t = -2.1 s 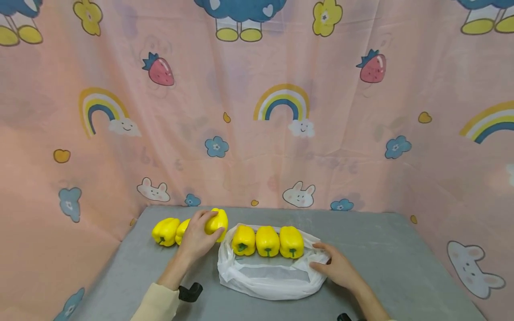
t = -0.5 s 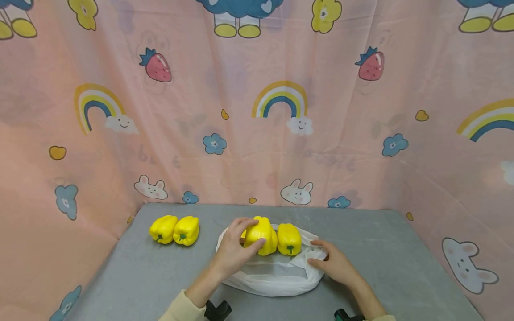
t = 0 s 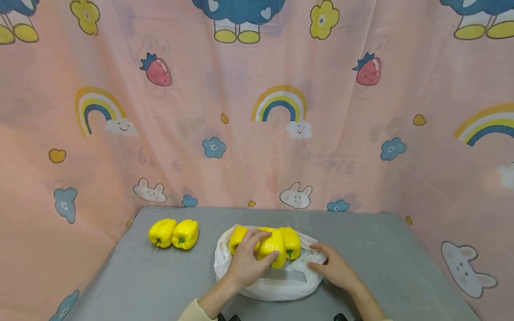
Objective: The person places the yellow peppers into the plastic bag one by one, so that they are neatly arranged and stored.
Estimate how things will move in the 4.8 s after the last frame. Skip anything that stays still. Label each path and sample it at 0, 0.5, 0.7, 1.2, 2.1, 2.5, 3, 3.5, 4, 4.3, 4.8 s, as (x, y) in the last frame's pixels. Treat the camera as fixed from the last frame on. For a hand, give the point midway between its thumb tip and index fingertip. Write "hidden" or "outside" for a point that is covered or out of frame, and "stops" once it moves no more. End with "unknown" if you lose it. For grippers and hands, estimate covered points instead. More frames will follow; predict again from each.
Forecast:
yellow bell pepper: (272, 248) (283, 258) (286, 264) (289, 269) (292, 274) stops
left hand: (283, 242) (293, 252) (296, 256) (299, 260) (300, 263) (300, 264) (299, 263) (286, 256) (264, 243) (254, 236) (227, 220)

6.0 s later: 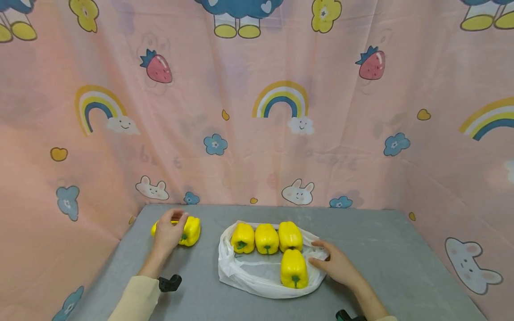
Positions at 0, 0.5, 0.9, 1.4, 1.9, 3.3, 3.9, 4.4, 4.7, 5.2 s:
yellow bell pepper: (189, 231) (188, 231) (189, 231) (191, 231) (192, 231) (210, 226) (225, 226) (238, 232) (246, 238) (255, 253)
left hand: (194, 213) (197, 219) (198, 222) (202, 223) (205, 224) (219, 217) (233, 218) (248, 225) (255, 230) (264, 242)

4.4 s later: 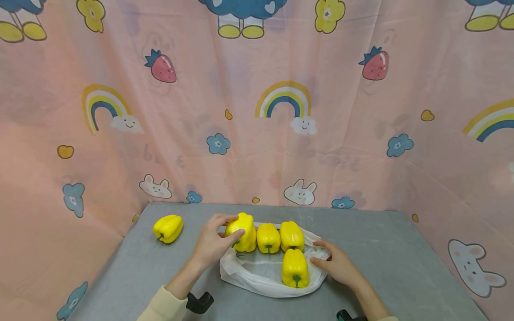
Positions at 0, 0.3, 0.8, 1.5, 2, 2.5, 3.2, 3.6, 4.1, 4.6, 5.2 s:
yellow bell pepper: (240, 231) (248, 237) (257, 251) (262, 266) (265, 268) (268, 269) stops
left hand: (249, 224) (257, 229) (266, 241) (272, 254) (272, 257) (275, 261) (276, 261) (267, 256) (243, 236) (222, 228) (198, 222)

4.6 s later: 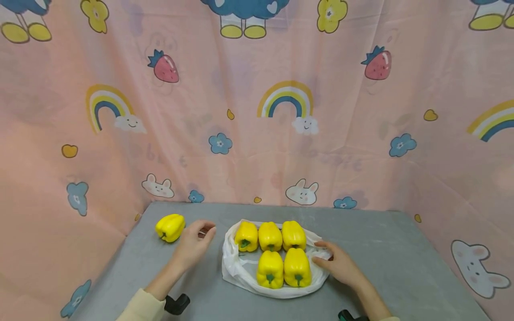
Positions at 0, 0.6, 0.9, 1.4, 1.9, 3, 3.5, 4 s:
yellow bell pepper: (170, 227) (170, 227) (170, 227) (170, 227) (171, 227) (171, 230) (181, 230) (194, 229)
left hand: (224, 227) (200, 222) (190, 219) (178, 214) (176, 220) (182, 223) (191, 223) (204, 221)

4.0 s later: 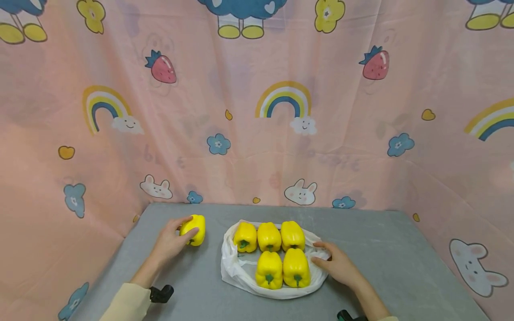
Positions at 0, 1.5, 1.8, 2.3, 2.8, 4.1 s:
yellow bell pepper: (193, 230) (224, 231) (234, 237) (244, 247) (242, 258) (242, 263)
left hand: (203, 222) (233, 225) (243, 229) (254, 239) (252, 248) (254, 253)

